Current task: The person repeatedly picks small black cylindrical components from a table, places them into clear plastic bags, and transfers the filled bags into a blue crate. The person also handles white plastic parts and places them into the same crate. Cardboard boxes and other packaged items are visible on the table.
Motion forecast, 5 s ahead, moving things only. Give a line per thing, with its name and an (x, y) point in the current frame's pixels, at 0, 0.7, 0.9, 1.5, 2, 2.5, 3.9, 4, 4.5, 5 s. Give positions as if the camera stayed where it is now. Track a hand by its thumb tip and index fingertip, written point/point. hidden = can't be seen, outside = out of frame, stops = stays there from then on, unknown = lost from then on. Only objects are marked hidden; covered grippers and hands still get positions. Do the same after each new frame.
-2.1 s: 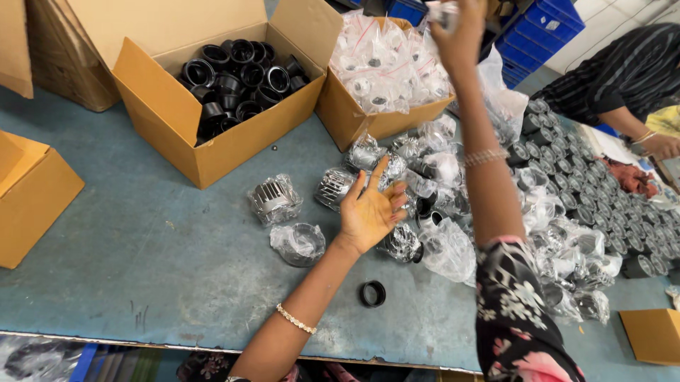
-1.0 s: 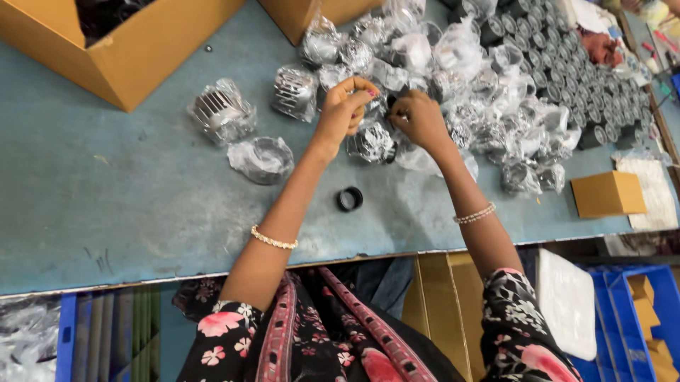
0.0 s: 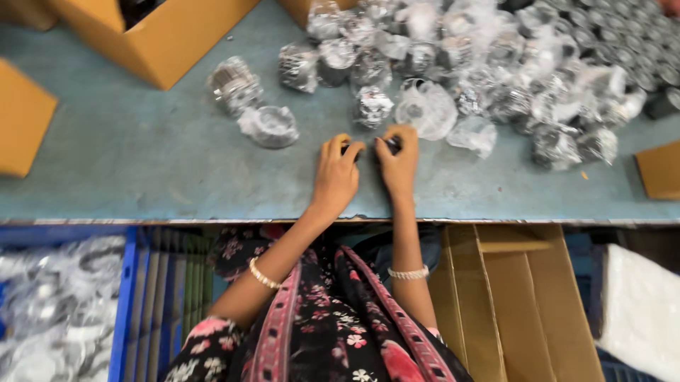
black plastic ring: (351, 151) (322, 155) (261, 73) hidden hidden hidden hidden hidden hidden hidden
black plastic ring: (392, 145) (340, 172) (287, 86) hidden hidden hidden hidden hidden hidden hidden
reflector cup in clear bag: (426, 109) (426, 109) (426, 109) (426, 109) (418, 107) (425, 129) (412, 154) (412, 155) (422, 153) (422, 153)
shiny dark reflector cup: (413, 86) (413, 86) (413, 86) (413, 86) (413, 86) (413, 86) (426, 105) (466, 134) (571, 213) (537, 194)
clear plastic bag: (472, 135) (472, 135) (472, 135) (472, 135) (472, 135) (472, 135) (472, 135) (472, 135) (472, 135) (463, 164)
left hand: (353, 166)/(359, 148) (329, 145)/(345, 142) (255, 75)/(290, 71) unknown
right hand: (378, 143)/(388, 140) (356, 152)/(356, 140) (392, 159)/(386, 152) (378, 170)/(381, 167) (396, 126)/(419, 107) (434, 137)/(435, 128) (428, 121)/(433, 116) (461, 140)/(459, 138) (576, 220)/(562, 213) (535, 203)/(534, 192)

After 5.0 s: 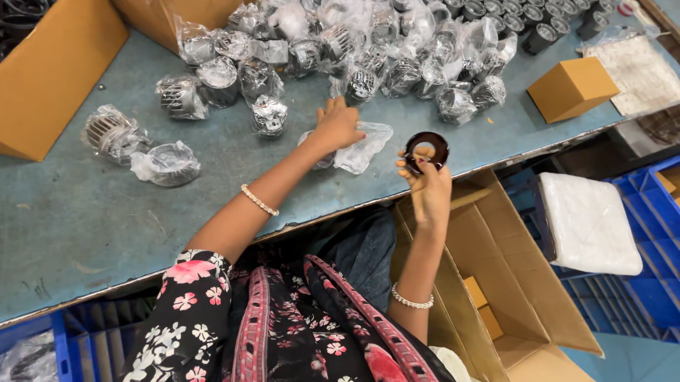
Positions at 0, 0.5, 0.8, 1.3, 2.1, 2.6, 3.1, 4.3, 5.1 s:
shiny dark reflector cup: (426, 153) (412, 145) (384, 165) (343, 238) (291, 188) (308, 203) (294, 193) (309, 152) (306, 139)
clear plastic bag: (362, 147) (393, 169) (368, 176) (330, 232) (283, 186) (302, 195) (291, 188) (295, 150) (282, 120)
silver reflector cup in clear bag: hidden hidden hidden hidden hidden (396, 27) (396, 27) (396, 27) outside
left hand: (366, 133)/(356, 118) (386, 150)/(391, 141) (365, 140)/(367, 137) (362, 159)/(364, 165) (288, 180)/(294, 168) (301, 203)/(307, 190) (284, 187)/(281, 180) (315, 154)/(314, 147) (302, 137)/(313, 127)
right hand: (423, 162)/(420, 153) (414, 157)/(401, 144) (379, 172)/(366, 155) (342, 247)/(317, 227) (306, 192)/(296, 166) (341, 174)/(333, 177) (311, 202)/(299, 189) (317, 146)/(313, 132) (350, 40)/(354, 26)

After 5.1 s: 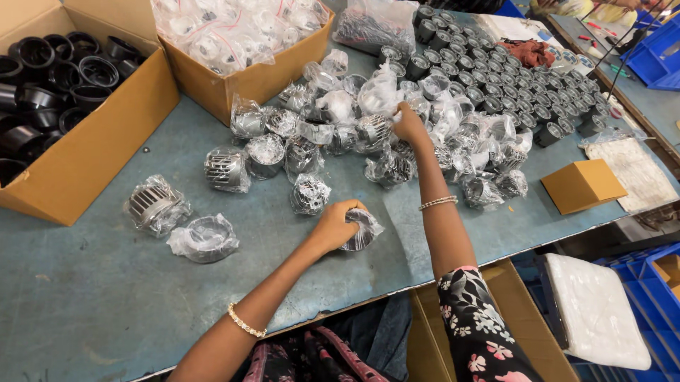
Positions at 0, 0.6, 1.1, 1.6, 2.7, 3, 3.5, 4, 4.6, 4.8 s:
reflector cup in clear bag: (359, 231) (355, 220) (355, 223) (348, 217) (295, 165) (297, 169) (300, 176) (289, 172) (296, 169) hidden
shiny dark reflector cup: (359, 228) (356, 216) (357, 220) (351, 216) (297, 162) (298, 164) (303, 171) (291, 166) (298, 165) hidden
clear plastic bag: (361, 228) (358, 216) (359, 219) (352, 215) hidden hidden hidden hidden hidden hidden
silver reflector cup in clear bag: (379, 93) (420, 102) (376, 98) (374, 79) (265, 165) (268, 165) (273, 173) (265, 170) (273, 173) (268, 170)
shiny reflector cup in clear bag: hidden hidden hidden hidden (318, 96) (307, 145) (323, 155) (294, 148) (321, 141) (305, 170)
left hand: (354, 225)/(365, 215) (359, 213)/(365, 204) (360, 217)/(367, 209) (355, 212)/(362, 200) (283, 166)/(283, 157) (287, 168)/(289, 160) (296, 172)/(298, 160) (287, 166)/(283, 152) (290, 168)/(281, 150) (292, 165)/(271, 146)
right hand: (392, 125)/(397, 113) (432, 97)/(434, 82) (386, 96)/(383, 91) (388, 73)/(387, 54) (330, 116)/(339, 105) (326, 157)/(317, 133) (335, 157)/(316, 137) (314, 164)/(307, 144) (332, 137)/(327, 123) (316, 161)/(311, 132)

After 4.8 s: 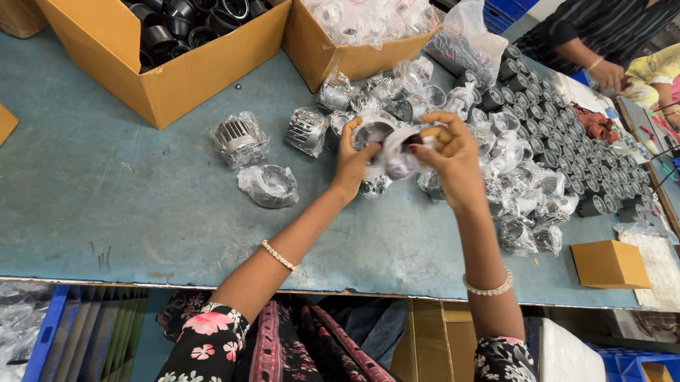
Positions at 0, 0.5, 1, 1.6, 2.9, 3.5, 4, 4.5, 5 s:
silver reflector cup in clear bag: (373, 139) (384, 137) (381, 148) (375, 141) (368, 147) (360, 137) (366, 141) (380, 167) (372, 176)
shiny reflector cup in clear bag: (404, 152) (405, 140) (396, 152) (378, 141) (375, 146) (368, 137) (374, 143) (389, 166) (379, 176)
reflector cup in loose clear bag: hidden hidden hidden hidden (409, 124) (394, 132) (402, 142) (417, 160) (404, 171)
dark reflector cup in clear bag: hidden hidden hidden hidden hidden (515, 156) (497, 176) (489, 130) (424, 158)
left hand: (379, 145)/(366, 120) (392, 154)/(377, 116) (384, 155)/(370, 120) (385, 146)/(374, 120) (366, 148)/(377, 133) (358, 135)/(375, 124) (364, 143)/(375, 133) (377, 155)/(386, 147) (366, 161)/(382, 161)
right hand: (418, 148)/(426, 120) (412, 142)/(425, 130) (433, 134)/(435, 128) (391, 171)/(396, 128) (432, 128)/(426, 115) (480, 169)/(493, 165) (486, 170)/(484, 165) (517, 125)/(500, 127) (443, 150)/(425, 151)

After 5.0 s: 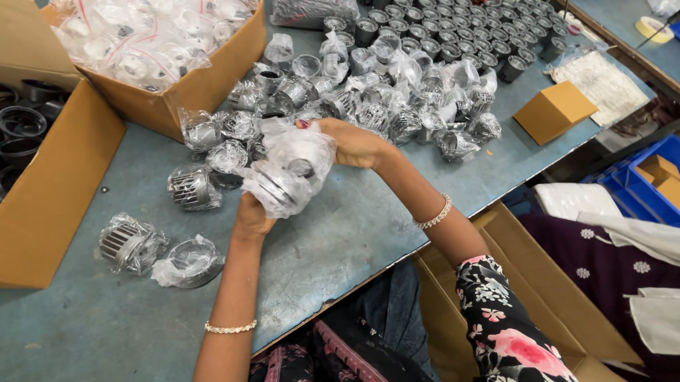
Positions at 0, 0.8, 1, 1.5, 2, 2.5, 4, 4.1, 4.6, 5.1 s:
silver reflector cup in clear bag: (273, 189) (272, 190) (274, 198) (169, 277) outside hidden hidden hidden hidden hidden
shiny reflector cup in clear bag: (279, 185) (279, 188) (280, 195) (177, 266) outside hidden hidden hidden hidden hidden
reflector cup in loose clear bag: (299, 164) (302, 173) (304, 179) (203, 235) hidden hidden hidden hidden hidden hidden
dark reflector cup in clear bag: (302, 143) (318, 161) (320, 169) (217, 211) hidden hidden hidden hidden hidden hidden
small ring in clear bag: hidden (444, 122) (464, 118) (302, 253) (293, 248) (287, 250) (253, 292) (253, 291) (252, 293) (252, 303)
left hand: (257, 181)/(273, 169) (263, 181)/(280, 157) (267, 196)/(280, 166) (72, 374)/(57, 335) outside outside (267, 321)/(274, 312) (260, 322)/(266, 306) (265, 316)/(249, 291) (245, 306)/(228, 288)
right hand: (307, 128)/(294, 140) (446, 126)/(441, 117) (461, 118)/(461, 115) (321, 257)/(321, 252) (317, 255)/(312, 250) (310, 249)/(307, 248) (275, 300)/(263, 285) (274, 309)/(261, 295) (269, 295)/(265, 286) (263, 294)/(257, 283)

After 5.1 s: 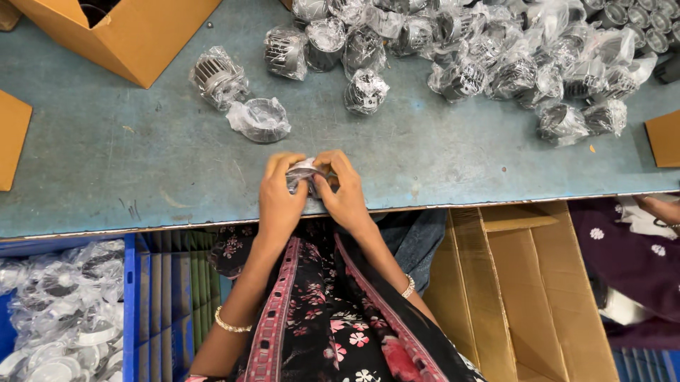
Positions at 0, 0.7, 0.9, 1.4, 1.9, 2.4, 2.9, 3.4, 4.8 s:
small ring in clear bag: (307, 176) outside hidden hidden hidden hidden hidden hidden hidden
wide grey ring in clear bag: (259, 119) (259, 119) (259, 119) (259, 119) (305, 105) (335, 25) (330, 28) (323, 53) (321, 96)
grey ring in clear bag: hidden hidden hidden (384, 17) (384, 17) (388, 3) outside (324, 30) (343, 79)
left hand: (301, 175)/(295, 152) (2, 275)/outside (78, 294)/(72, 309) (25, 288)/(28, 297) (302, 116)/(297, 77) (323, 22)/(327, 0) (318, 14)/outside (313, 25)/outside (337, 59)/(370, 61)
right hand: (318, 174)/(318, 163) (383, 140)/(381, 135) (384, 139)/(382, 133) (275, 159)/(271, 126) (338, 119)/(328, 109) (402, 7)/outside (354, 6)/(357, 6) outside unknown

